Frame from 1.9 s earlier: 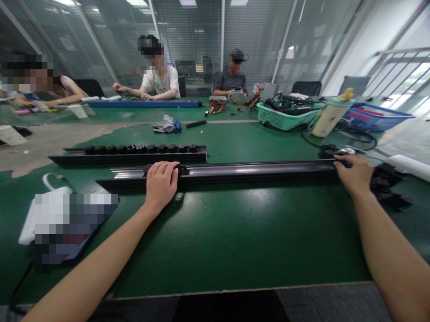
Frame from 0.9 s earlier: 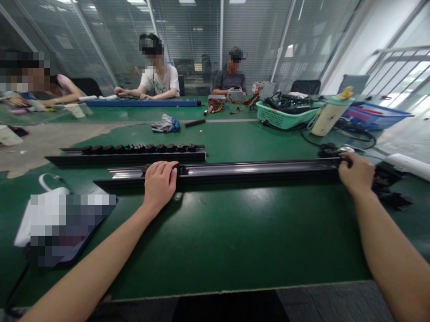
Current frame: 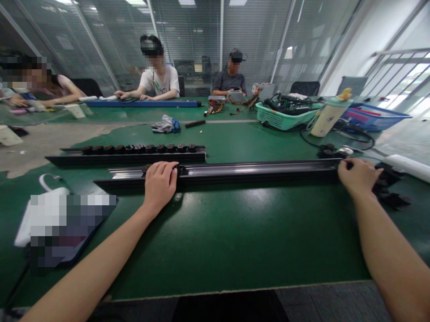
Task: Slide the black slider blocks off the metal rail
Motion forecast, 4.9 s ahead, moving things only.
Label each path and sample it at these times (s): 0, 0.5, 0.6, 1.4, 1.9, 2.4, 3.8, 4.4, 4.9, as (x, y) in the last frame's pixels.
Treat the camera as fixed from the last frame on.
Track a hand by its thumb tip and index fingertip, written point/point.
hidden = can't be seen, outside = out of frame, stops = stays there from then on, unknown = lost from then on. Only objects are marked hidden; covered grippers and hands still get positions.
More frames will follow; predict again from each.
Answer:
black slider block: (350, 165) (361, 165) (365, 167) hidden hidden hidden hidden hidden hidden
left hand: (176, 170)/(179, 165) (175, 170)/(178, 165) (175, 170)/(178, 165) (173, 171)/(177, 163) (155, 169)/(161, 161) (155, 171)/(161, 166) stops
right hand: (342, 162)/(343, 162) (354, 162)/(359, 165) (360, 162)/(363, 167) (304, 153)/(300, 151) (185, 178)/(169, 169) (173, 176)/(159, 173) (170, 175)/(165, 174) (174, 174)/(167, 176) (178, 174)/(170, 177)

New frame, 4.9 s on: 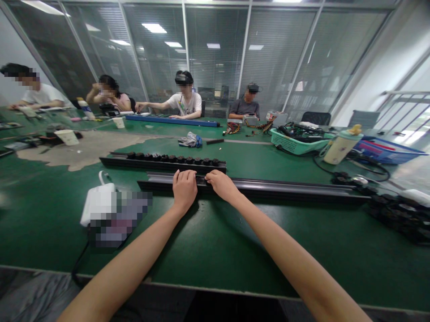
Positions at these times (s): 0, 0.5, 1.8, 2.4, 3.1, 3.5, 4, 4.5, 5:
black slider block: (205, 181) (209, 180) (221, 181) (229, 181) (235, 181) (237, 181) (240, 182) (243, 182) (245, 182)
right hand: (211, 181)/(204, 183) (213, 182)/(206, 183) (222, 181)/(218, 184) (232, 182)/(224, 182) (235, 182)/(233, 184) (237, 181)/(235, 185) (240, 181)/(236, 181) (241, 181)/(239, 179) (244, 180)/(241, 181)

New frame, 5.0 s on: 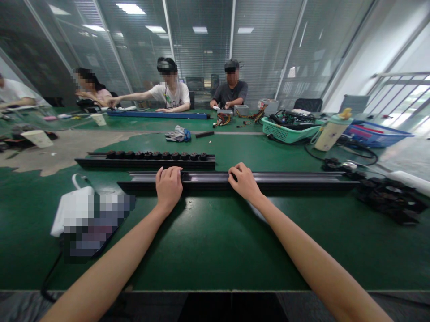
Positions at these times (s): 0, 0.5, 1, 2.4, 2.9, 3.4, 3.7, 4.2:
black slider block: (233, 176) (233, 175) (237, 175) (242, 175) (245, 176) (257, 174) (259, 176) (263, 176)
right hand: (230, 174)/(227, 176) (230, 173)/(228, 176) (235, 174)/(233, 174) (241, 172)/(239, 174) (245, 171)/(243, 173) (255, 172)/(252, 174) (255, 175)/(254, 173) (262, 173)/(257, 174)

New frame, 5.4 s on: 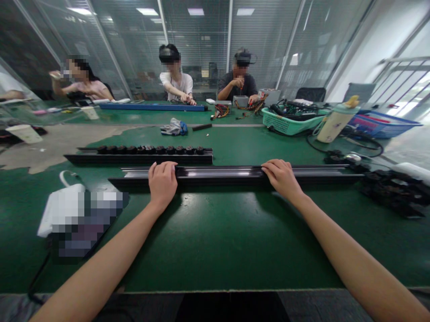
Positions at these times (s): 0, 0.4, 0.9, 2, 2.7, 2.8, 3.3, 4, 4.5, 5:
black slider block: (265, 171) (268, 171) (272, 170) (280, 169) (283, 169) (284, 169) (286, 168) (287, 168) stops
right hand: (264, 168)/(259, 169) (266, 168)/(262, 169) (270, 167)/(265, 169) (274, 166)/(273, 164) (274, 165)/(278, 169) (275, 165)/(279, 169) (278, 166)/(283, 169) (279, 166)/(284, 169) stops

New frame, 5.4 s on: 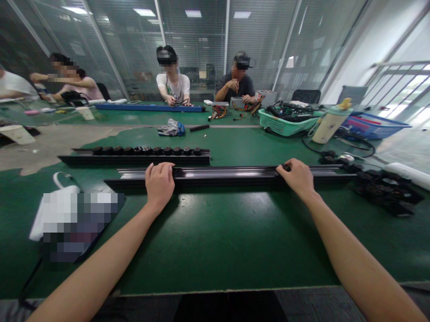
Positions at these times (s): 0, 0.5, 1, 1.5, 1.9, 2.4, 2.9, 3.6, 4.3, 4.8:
black slider block: (287, 168) (288, 168) (291, 168) (292, 168) (294, 168) (294, 168) (295, 168) (298, 168) (300, 168) (303, 167)
right hand: (279, 167)/(283, 168) (280, 166)/(285, 168) (282, 166)/(286, 168) (284, 166)/(288, 168) (286, 166)/(291, 167) (286, 166)/(291, 167) (287, 165)/(294, 167) (292, 165)/(298, 167) (294, 165)/(299, 167) (297, 166)/(303, 166)

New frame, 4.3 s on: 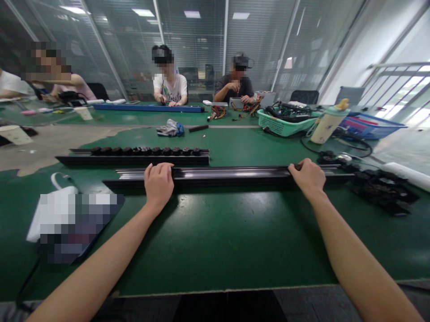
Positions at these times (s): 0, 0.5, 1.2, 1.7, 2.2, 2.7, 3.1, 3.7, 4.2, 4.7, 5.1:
black slider block: (298, 168) (301, 167) (304, 168) (306, 167) (308, 167) (310, 167) (312, 168) (314, 167) (317, 167) (319, 167) (323, 167)
right hand: (292, 165)/(298, 167) (295, 166)/(301, 167) (299, 165)/(304, 166) (301, 166)/(308, 166) (302, 165)/(310, 166) (305, 166)/(314, 166) (307, 166)/(316, 166) (308, 165)/(319, 166) (310, 165)/(321, 165) (313, 164)/(324, 166) (316, 164)/(327, 167)

